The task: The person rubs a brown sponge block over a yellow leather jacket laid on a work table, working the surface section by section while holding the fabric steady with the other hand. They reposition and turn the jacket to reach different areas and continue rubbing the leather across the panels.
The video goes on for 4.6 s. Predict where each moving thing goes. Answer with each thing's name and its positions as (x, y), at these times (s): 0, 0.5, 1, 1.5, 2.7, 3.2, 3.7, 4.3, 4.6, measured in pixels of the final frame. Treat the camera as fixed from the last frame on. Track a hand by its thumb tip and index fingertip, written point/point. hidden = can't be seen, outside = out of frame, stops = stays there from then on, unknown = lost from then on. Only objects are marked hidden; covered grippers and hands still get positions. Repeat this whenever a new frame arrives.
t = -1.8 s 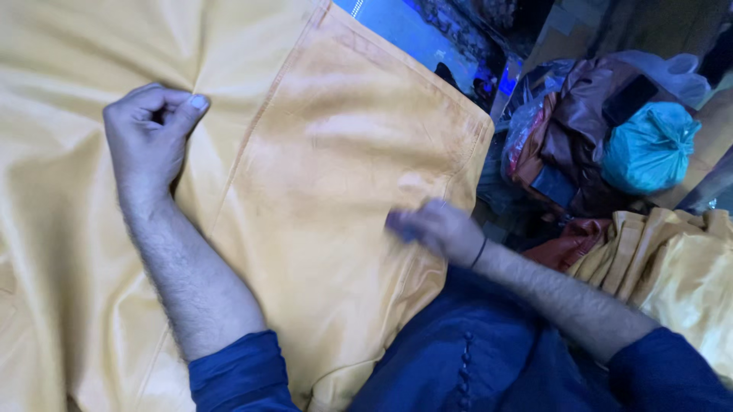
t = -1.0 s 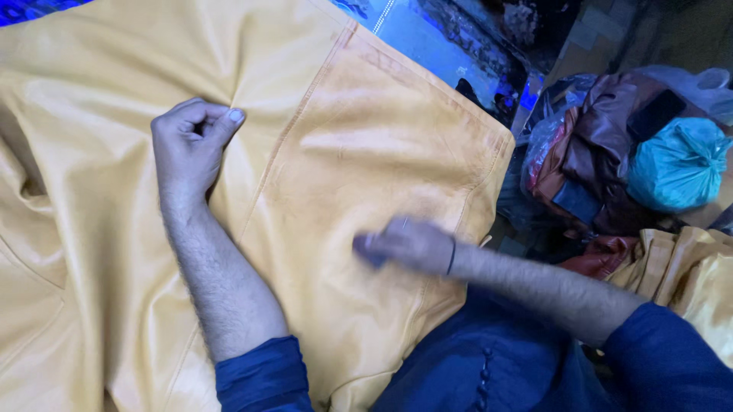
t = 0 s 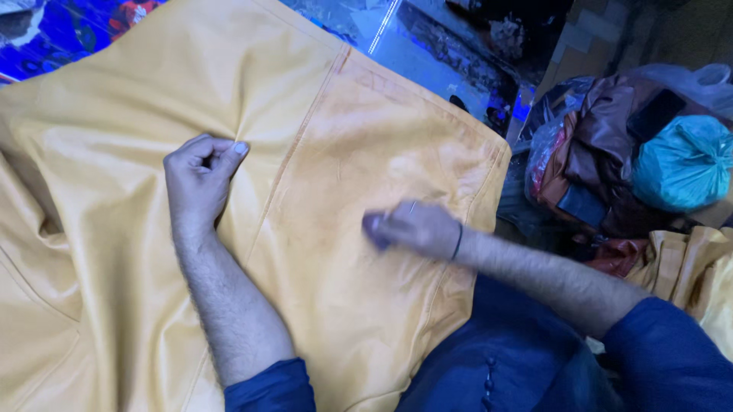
brown sponge block: (376, 229) (373, 146) (386, 153) (462, 149) (322, 130) (405, 276) (531, 99) (412, 68) (391, 44)
yellow leather jacket: (250, 217) (245, 222) (239, 225) (243, 223) (240, 226) (248, 220) (260, 245) (266, 233) (282, 223)
left hand: (245, 147)/(236, 150) (245, 150)/(236, 152) (243, 152)/(234, 154) (244, 154)/(235, 156) (242, 151)/(233, 154) (236, 153)/(231, 158) (283, 302)/(246, 277) (294, 280)/(233, 284) (285, 287)/(241, 281)
right hand: (386, 221)/(388, 226) (404, 137)/(384, 115) (412, 148)/(397, 130) (469, 156)/(467, 138) (319, 181)/(298, 164) (424, 249)/(414, 238) (521, 108)/(529, 91) (411, 61)/(408, 48) (388, 33)/(382, 21)

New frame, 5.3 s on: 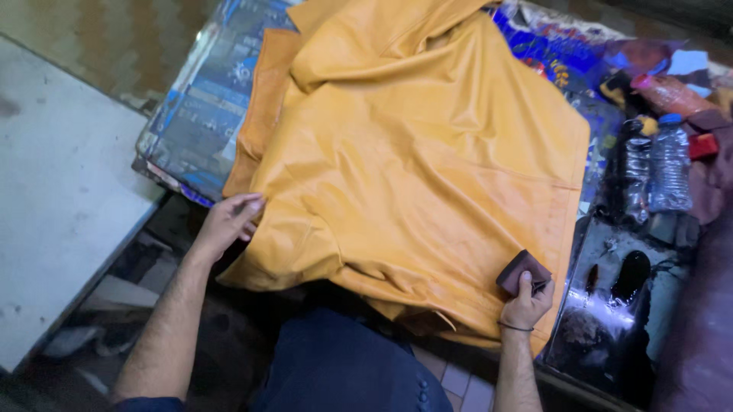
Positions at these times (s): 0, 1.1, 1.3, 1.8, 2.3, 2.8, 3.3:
brown sponge block: (521, 274) (527, 275) (526, 275) (523, 281) (532, 282) (510, 179) (498, 134)
yellow leather jacket: (407, 172) (400, 173) (405, 170) (417, 148) (370, 117) (331, 89) (327, 66)
left hand: (256, 213)/(258, 200) (278, 176)/(290, 174) (290, 175)/(307, 172) (312, 167)/(305, 149) (252, 179)/(233, 141) (269, 128)/(268, 108) (278, 89)/(255, 45)
right hand: (527, 270)/(532, 265) (531, 270)/(539, 263) (531, 273)/(539, 266) (528, 279)/(536, 272) (533, 283)/(541, 277) (521, 182)/(508, 172) (507, 124)/(514, 115)

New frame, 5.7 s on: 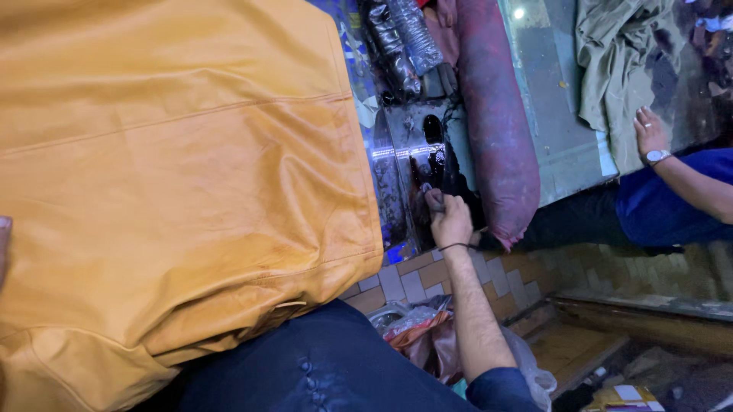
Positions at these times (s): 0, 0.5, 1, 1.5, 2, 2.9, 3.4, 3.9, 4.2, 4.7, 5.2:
brown sponge block: (434, 200) (445, 210) (438, 201) (440, 199) (437, 194) (435, 191) (459, 192) (456, 195) (436, 198) (301, 205) (319, 215)
yellow leather jacket: (172, 183) (172, 183) (172, 183) (172, 183) (172, 183) (172, 183) (172, 183) (172, 183) (172, 183) outside outside
right hand: (457, 203)/(461, 191) (451, 211)/(440, 201) (453, 212)/(443, 196) (445, 204)/(450, 192) (444, 200)/(448, 189) (457, 197)/(450, 186) (461, 199)/(460, 187) (458, 197)/(461, 190) (433, 196)/(441, 192) (318, 199)/(310, 189) (329, 203)/(326, 191)

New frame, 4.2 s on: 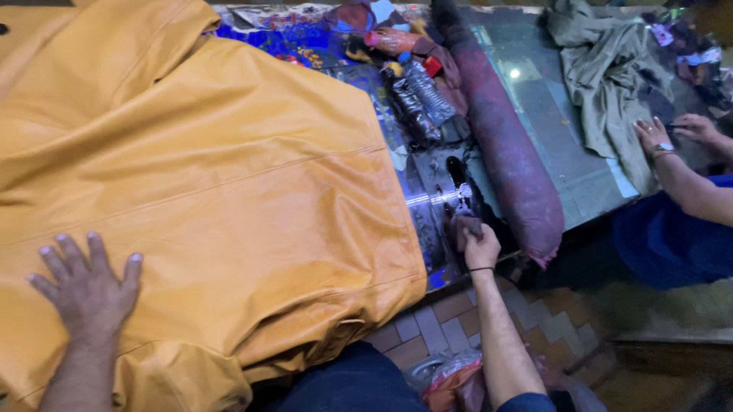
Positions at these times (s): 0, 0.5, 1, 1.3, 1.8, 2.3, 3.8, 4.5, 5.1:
brown sponge block: (467, 227) (352, 238) (368, 246) (328, 257) (316, 278) (306, 246) (214, 295) (175, 267) (241, 207)
yellow leather jacket: (195, 212) (196, 221) (195, 231) (196, 228) (208, 215) (185, 197) (182, 213) (187, 209) (189, 205)
left hand: (141, 255)/(92, 229) (101, 284)/(80, 233) (109, 323)/(79, 291) (166, 206)/(173, 191) (208, 161)/(197, 152) (224, 211)/(240, 197) (166, 152)/(157, 149) (162, 155)/(154, 148) (163, 158)/(156, 149)
right hand: (465, 225)/(471, 221) (366, 231)/(359, 224) (375, 234)/(372, 225) (338, 254)/(336, 242) (325, 273)/(327, 263) (317, 248)/(314, 235) (231, 286)/(228, 276) (191, 276)/(185, 249) (223, 236)/(222, 211)

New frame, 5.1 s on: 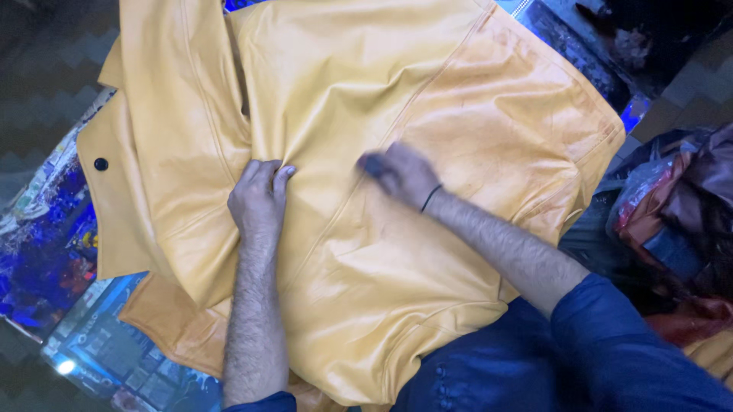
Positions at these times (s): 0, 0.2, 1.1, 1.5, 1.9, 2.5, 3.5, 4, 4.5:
brown sponge block: (372, 166) (375, 180) (397, 206) (364, 222) (320, 290) (500, 125) (420, 260) (458, 85) (426, 70)
yellow leather jacket: (332, 195) (334, 197) (332, 220) (315, 231) (306, 227) (316, 239) (356, 224) (377, 221) (373, 208)
left hand: (290, 169)/(277, 165) (288, 184)/(273, 173) (270, 244)/(258, 246) (266, 248)/(254, 249) (266, 247)/(258, 249) (343, 328)/(325, 328) (369, 371)/(324, 395) (417, 261)/(375, 250) (430, 298)/(403, 312)
right hand: (375, 202)/(361, 181) (389, 192)/(376, 170) (394, 216)/(389, 203) (365, 239)/(351, 225) (343, 266)/(319, 250) (494, 124)/(497, 110) (437, 241)/(413, 244) (460, 82)/(453, 73) (427, 62)/(420, 51)

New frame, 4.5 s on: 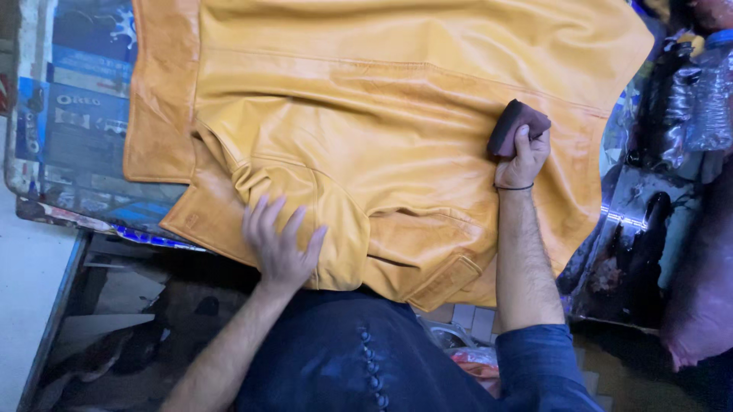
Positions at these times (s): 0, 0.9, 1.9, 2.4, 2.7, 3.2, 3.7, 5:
brown sponge block: (517, 127) (512, 124) (429, 45) (428, 47) (495, 164) (421, 241) (443, 243) (346, 164)
yellow leather jacket: (378, 137) (375, 128) (373, 110) (373, 121) (377, 126) (369, 144) (356, 139) (347, 114)
left hand: (323, 227)/(300, 208) (317, 105)/(293, 86) (378, 250)/(376, 226) (333, 194)/(326, 118) (335, 213)/(342, 138) (333, 227)/(350, 155) (350, 210)/(340, 160) (312, 235)/(324, 154)
right hand: (524, 124)/(531, 112) (523, 116)/(528, 102) (438, 29)/(424, 12) (439, 25)/(427, 9) (513, 164)/(507, 142) (437, 240)/(422, 218) (452, 244)/(451, 233) (364, 180)/(362, 152)

